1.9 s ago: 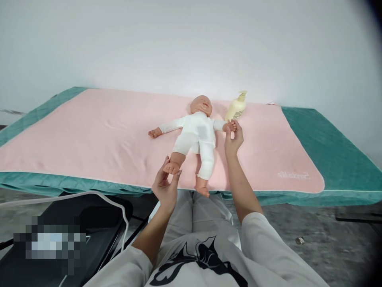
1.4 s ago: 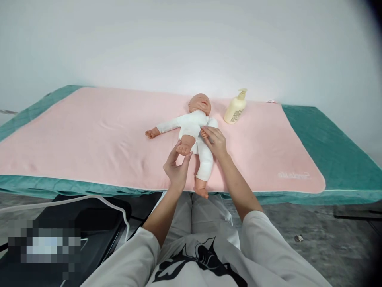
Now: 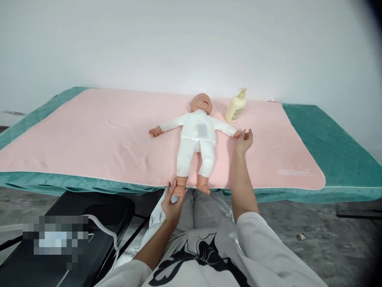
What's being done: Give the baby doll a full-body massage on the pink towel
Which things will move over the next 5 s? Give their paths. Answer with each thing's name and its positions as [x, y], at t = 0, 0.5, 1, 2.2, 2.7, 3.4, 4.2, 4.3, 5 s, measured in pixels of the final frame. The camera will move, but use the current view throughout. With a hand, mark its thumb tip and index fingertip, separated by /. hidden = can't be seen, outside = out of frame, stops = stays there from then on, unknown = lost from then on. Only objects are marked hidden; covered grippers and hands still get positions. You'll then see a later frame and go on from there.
left hand: [184, 190]/[175, 182] [184, 187]/[175, 178] [193, 161]/[182, 150] [185, 168]/[175, 154] [179, 187]/[173, 178] [180, 183]/[172, 173] [191, 148]/[182, 136] [192, 147]/[183, 136] [190, 164]/[182, 153]
right hand: [245, 131]/[249, 129] [245, 128]/[254, 125] [217, 133]/[218, 126] [238, 128]/[245, 122] [244, 134]/[246, 130] [243, 129]/[249, 124] [208, 139]/[203, 135] [208, 139]/[202, 136] [225, 130]/[229, 123]

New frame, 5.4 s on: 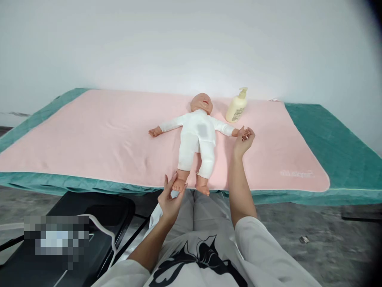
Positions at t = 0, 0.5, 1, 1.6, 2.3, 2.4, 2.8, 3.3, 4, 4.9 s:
left hand: [184, 185]/[176, 175] [181, 192]/[172, 183] [182, 186]/[172, 176] [191, 158]/[181, 148] [190, 156]/[177, 143] [188, 160]/[172, 146] [180, 177]/[171, 165] [181, 190]/[174, 183] [180, 185]/[170, 175] [193, 153]/[183, 142]
right hand: [243, 129]/[247, 128] [244, 132]/[247, 134] [238, 130]/[248, 124] [210, 139]/[208, 133] [209, 138]/[208, 132] [214, 136]/[214, 129] [233, 130]/[239, 124] unknown

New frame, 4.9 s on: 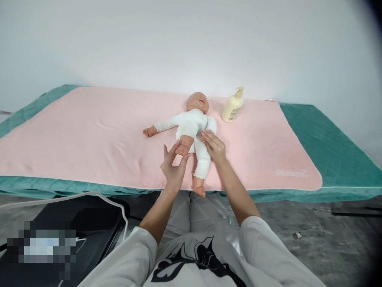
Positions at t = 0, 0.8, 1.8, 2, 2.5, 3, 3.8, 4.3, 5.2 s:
left hand: [189, 153]/[179, 143] [177, 190]/[168, 180] [174, 189]/[166, 180] [177, 180]/[168, 172] [187, 152]/[178, 142] [186, 158]/[175, 146] [175, 193]/[168, 183] [173, 190]/[163, 182] [189, 151]/[179, 139]
right hand: [204, 140]/[199, 134] [235, 132]/[241, 127] [232, 134]/[240, 126] [218, 138]/[219, 130] [205, 142]/[202, 138] [215, 137]/[215, 131] [236, 135]/[241, 136] [235, 133]/[243, 130] [208, 142]/[202, 137]

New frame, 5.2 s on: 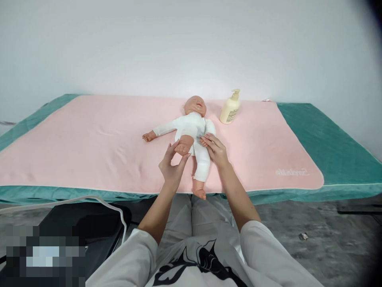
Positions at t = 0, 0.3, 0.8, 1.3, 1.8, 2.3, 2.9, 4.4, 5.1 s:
left hand: [188, 154]/[178, 143] [187, 157]/[177, 146] [183, 177]/[173, 165] [180, 196]/[171, 186] [153, 187]/[160, 182] [155, 142]/[143, 134] [154, 139]/[147, 135] [191, 130]/[192, 125] [174, 128]/[169, 121]
right hand: [207, 144]/[201, 140] [211, 142]/[207, 136] [234, 134]/[239, 130] [241, 136]/[243, 136] [240, 145]/[243, 143] [210, 198]/[216, 182] [199, 194]/[209, 181] [210, 150]/[222, 138] [215, 161]/[229, 149]

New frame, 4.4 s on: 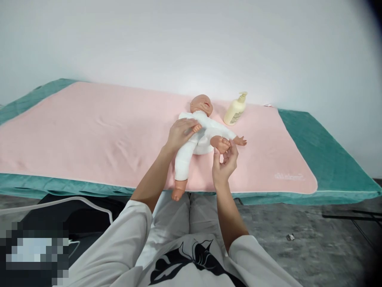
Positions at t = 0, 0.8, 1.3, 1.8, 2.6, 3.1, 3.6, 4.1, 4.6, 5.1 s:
left hand: [197, 129]/[198, 123] [180, 125]/[176, 117] [155, 125]/[148, 123] [153, 133]/[148, 131] [194, 129]/[196, 124] [196, 132]/[197, 129] [178, 122]/[173, 114] [151, 122]/[145, 119] [151, 124]/[145, 123] [164, 117]/[151, 108]
right hand: [216, 150]/[229, 139] [220, 161]/[236, 150] [210, 192]/[216, 183] [209, 193]/[214, 186] [217, 160]/[231, 152] [213, 153]/[225, 144] [217, 166]/[232, 157] [211, 192]/[218, 189] [209, 194]/[212, 187] [219, 184]/[234, 179]

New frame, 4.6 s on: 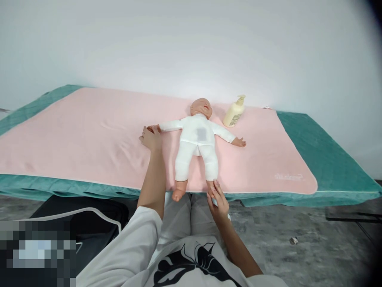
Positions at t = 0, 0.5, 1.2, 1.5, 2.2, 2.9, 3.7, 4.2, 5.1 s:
left hand: [153, 126]/[147, 126] [166, 120]/[153, 111] [197, 134]/[197, 131] [192, 130]/[191, 127] [154, 124]/[150, 122] [158, 122]/[144, 119] [191, 135]/[193, 129] [187, 130]/[183, 122] unknown
right hand: [209, 194]/[212, 187] [219, 184]/[234, 178] [213, 157]/[225, 149] [216, 159]/[229, 152] [213, 192]/[221, 183] [210, 195]/[220, 184] [209, 161]/[218, 150] [212, 163]/[222, 151] [210, 192]/[213, 185]

